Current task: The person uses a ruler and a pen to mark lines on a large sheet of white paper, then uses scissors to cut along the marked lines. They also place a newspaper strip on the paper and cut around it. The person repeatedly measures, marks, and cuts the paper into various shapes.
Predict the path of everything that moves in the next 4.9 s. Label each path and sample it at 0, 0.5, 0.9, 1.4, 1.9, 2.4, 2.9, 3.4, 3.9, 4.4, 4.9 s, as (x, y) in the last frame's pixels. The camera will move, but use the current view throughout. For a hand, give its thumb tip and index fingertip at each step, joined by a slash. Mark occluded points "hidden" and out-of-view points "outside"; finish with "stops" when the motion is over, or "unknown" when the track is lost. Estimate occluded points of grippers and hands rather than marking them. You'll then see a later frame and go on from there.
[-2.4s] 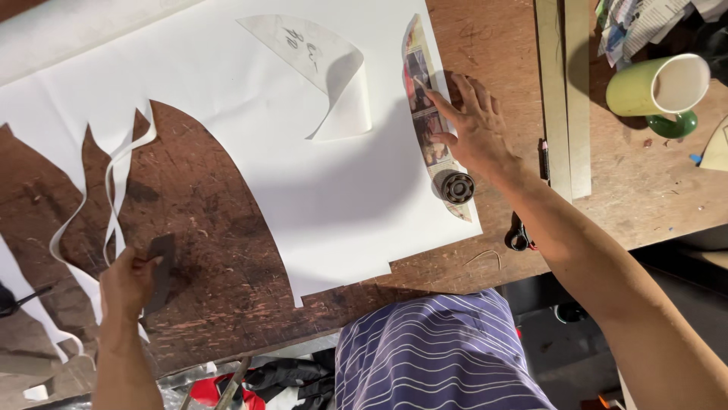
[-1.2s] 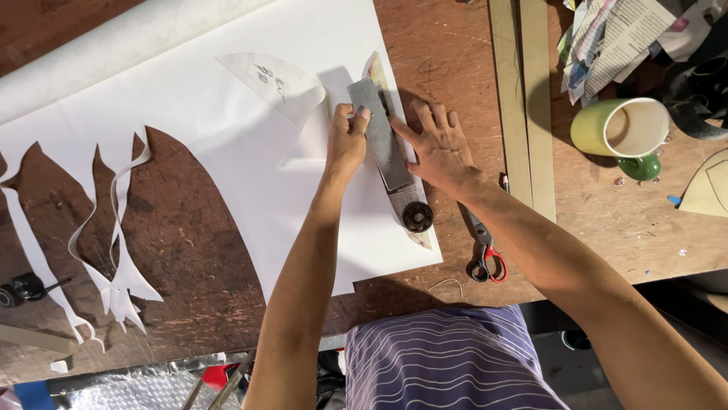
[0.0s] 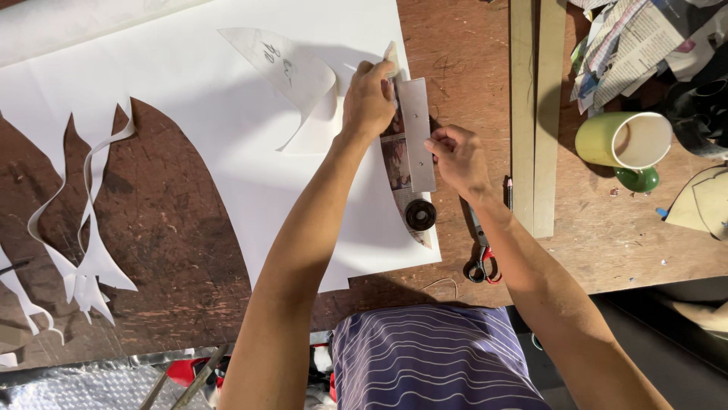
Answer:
flat grey metal plate: (416, 134) (412, 133) (410, 131) (414, 133) (415, 132) (417, 128) (412, 124) (459, 226) stops
round metal ball bearing: (420, 214) (420, 214) (420, 214) (420, 214) (420, 214) (420, 214) (420, 214) (420, 214) (415, 233) (419, 225) (428, 244)
scissors with red and black handles: (480, 241) (480, 241) (480, 241) (480, 241) (480, 241) (480, 241) (480, 241) (480, 241) (484, 251) (487, 242) (494, 246)
curved newspaper strip: (395, 148) (394, 143) (388, 146) (393, 147) (396, 144) (397, 143) (397, 143) (395, 148) (451, 247) stops
left hand: (384, 86)/(391, 68) (391, 80)/(382, 40) (389, 82)/(385, 52) (394, 86)/(384, 76) (390, 73)/(385, 62) (397, 73)/(385, 62) (400, 74)/(387, 65) (392, 57)/(383, 59) (426, 247)/(408, 207) (432, 245)/(420, 203) (441, 254)/(426, 217)
right hand: (428, 142)/(427, 143) (417, 153)/(432, 144) (403, 165)/(431, 152) (406, 166)/(438, 156) (406, 165)/(438, 156) (407, 162)/(440, 154) (403, 157)/(435, 149) (453, 198)/(465, 194) (476, 283)/(486, 272) (482, 280)/(495, 257) (497, 289)/(509, 256)

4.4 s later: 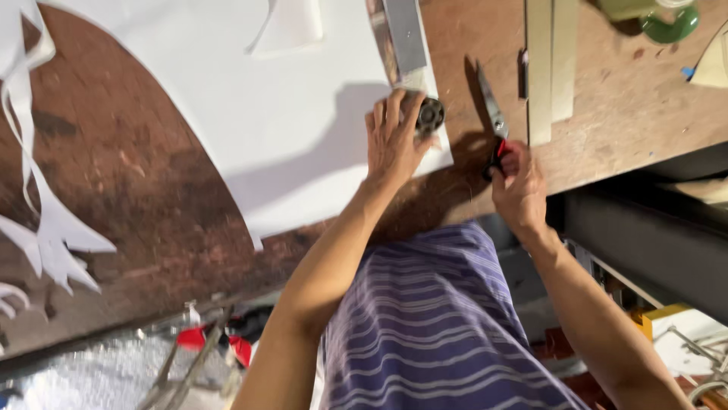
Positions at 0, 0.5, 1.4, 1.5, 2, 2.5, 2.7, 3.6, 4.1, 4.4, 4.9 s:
round metal ball bearing: (428, 114) (431, 122) (474, 120) stops
scissors with red and black handles: (498, 128) (507, 131) (548, 209) (546, 208) (543, 206) (541, 205) (543, 204) (539, 199) (538, 196) (533, 195) (530, 195)
left hand: (436, 145)/(422, 94) (448, 151)/(433, 106) (470, 191)/(480, 174) (470, 191)/(480, 175) (471, 194)/(481, 176) (469, 194)/(479, 177) (470, 194)/(479, 177) (476, 188)/(463, 188) (478, 188)/(466, 191) (478, 187)/(467, 190) (475, 189)/(471, 185)
right hand: (492, 173)/(506, 144) (509, 179)/(520, 141) (569, 252)/(565, 227) (569, 252)/(565, 225) (565, 248)/(562, 223) (562, 248)/(565, 221) (562, 247)/(567, 220) (558, 245)/(563, 218) (553, 240)/(559, 216) (548, 239)/(553, 214) (539, 237)/(546, 215)

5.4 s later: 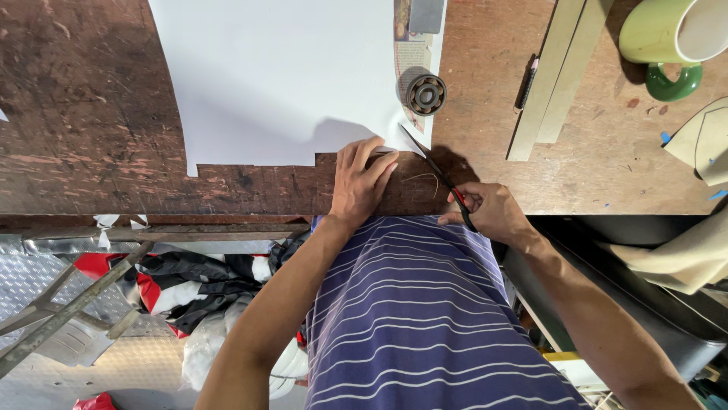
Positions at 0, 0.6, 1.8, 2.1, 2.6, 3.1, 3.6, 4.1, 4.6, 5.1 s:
scissors with red and black handles: (441, 174) (429, 175) (407, 162) (403, 163) (404, 164) (397, 144) (388, 122) (382, 105) (377, 93) (377, 68)
left hand: (393, 166)/(394, 154) (392, 165)/(393, 151) (373, 150)/(378, 135) (354, 130)/(355, 115) (356, 138)/(361, 121) (357, 138)/(364, 125) (356, 145)/(362, 126) (357, 145)/(362, 124) (349, 145)/(360, 124) (345, 154)/(359, 127)
right hand: (440, 221)/(453, 202) (420, 218)/(431, 203) (392, 203)/(404, 192) (389, 200)/(402, 188) (382, 190)/(396, 181) (373, 179)/(390, 170) (368, 165)/(381, 150) (361, 150)/(373, 140) (358, 131)/(370, 126) (351, 107)/(365, 103)

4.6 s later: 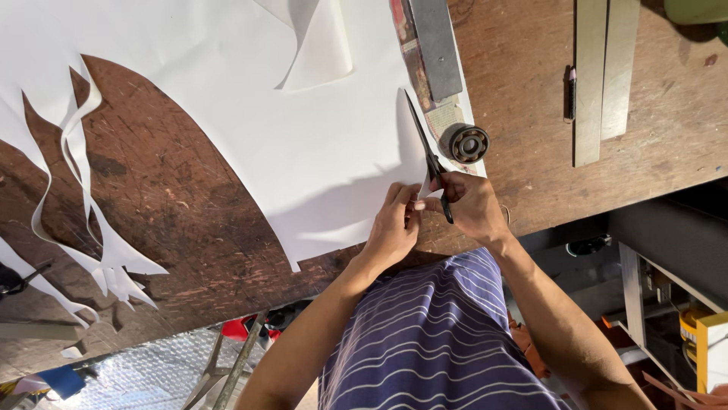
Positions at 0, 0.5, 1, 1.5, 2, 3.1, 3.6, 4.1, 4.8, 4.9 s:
scissors with red and black handles: (431, 159) (423, 141) (407, 117) (399, 97) (387, 77) (348, 20) (335, 1) outside outside outside
left hand: (417, 210)/(422, 189) (415, 217)/(422, 192) (420, 209)/(422, 188) (415, 208)/(419, 186) (410, 208)/(416, 186) (399, 202)/(410, 194) (401, 201)/(413, 189) (417, 220)/(422, 206) (430, 232)/(429, 209) (431, 233)/(429, 210)
right hand: (421, 201)/(432, 190) (408, 185)/(421, 173) (394, 168)/(411, 158) (386, 150)/(402, 142) (371, 129)/(386, 124) (333, 78)/(347, 84) (320, 60)/(333, 69) (312, 42)/(324, 56) outside/(319, 18) outside/(317, 15)

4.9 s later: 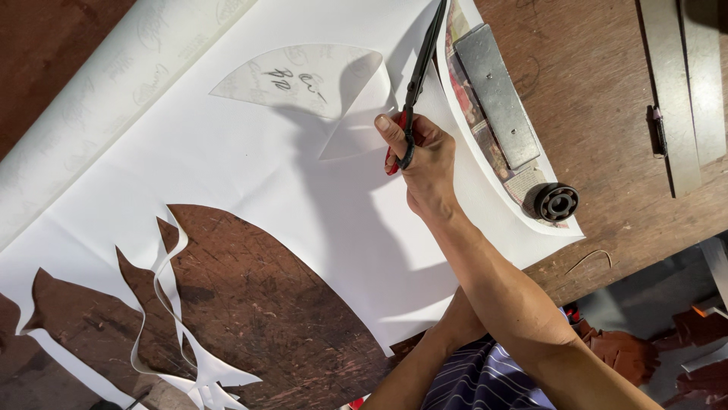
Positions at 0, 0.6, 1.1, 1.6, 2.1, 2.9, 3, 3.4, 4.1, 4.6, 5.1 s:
flat grey metal plate: (497, 97) (497, 97) (497, 97) (497, 97) (497, 97) (552, 39) (573, 56) stops
round metal ball bearing: (555, 202) (555, 202) (555, 202) (555, 202) (555, 202) (555, 202) (555, 202) (587, 160) (648, 157) stops
scissors with red and black handles: (414, 89) (416, 70) (397, 96) outside (651, 1) stops
short black pen: (659, 131) (659, 131) (659, 131) (659, 131) (659, 131) (659, 131) (659, 131) (659, 131) (682, 126) (722, 147) outside
curved white strip: hidden hidden (530, 137) (530, 137) (530, 137) (530, 137) (530, 137) (530, 137) (537, 160) (539, 153) (553, 167)
left hand: (516, 309)/(508, 282) (517, 309)/(509, 282) (485, 269)/(498, 260) (463, 178)/(471, 160) (434, 49)/outside (446, 59)/outside (449, 58)/outside (509, 175)/(488, 156) (503, 183)/(509, 167) (515, 201)/(534, 168) (552, 194)/(526, 169)
right hand: (381, 121)/(384, 131) (383, 98)/(383, 109) (399, 151)/(410, 123) (566, 41)/outside (535, 137)/(546, 83) (540, 93)/(545, 52) (534, 143)/(525, 117) (573, 179)/(575, 137) (648, 131)/(656, 93) (650, 132)/(656, 99) (614, 142)/(619, 119)

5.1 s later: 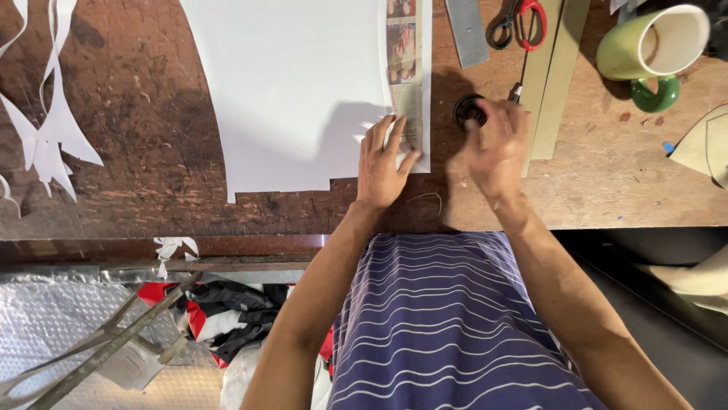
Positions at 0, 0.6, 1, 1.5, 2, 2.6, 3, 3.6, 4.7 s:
short black pen: (515, 95) (515, 95) (515, 95) (515, 95) (523, 110) (294, 221) (270, 233) (265, 226) (322, 229)
curved white strip: (406, 87) (408, 68) (413, 57) (402, 64) (378, 80) (359, 95) (339, 104) (337, 104) (342, 78)
left hand: (415, 152)/(402, 118) (406, 147)/(404, 139) (426, 176)/(422, 163) (430, 173)/(414, 154) (364, 152)/(362, 155) (371, 179)/(364, 148) (370, 180)/(360, 145) (367, 182)/(359, 146) (361, 164)/(351, 136)
right hand: (470, 122)/(477, 102) (413, 106)/(418, 65) (416, 85)/(406, 78) outside (516, 114)/(532, 119) (403, 172)/(398, 162) (381, 178)/(382, 170) (380, 169)/(383, 164) (417, 161)/(411, 134)

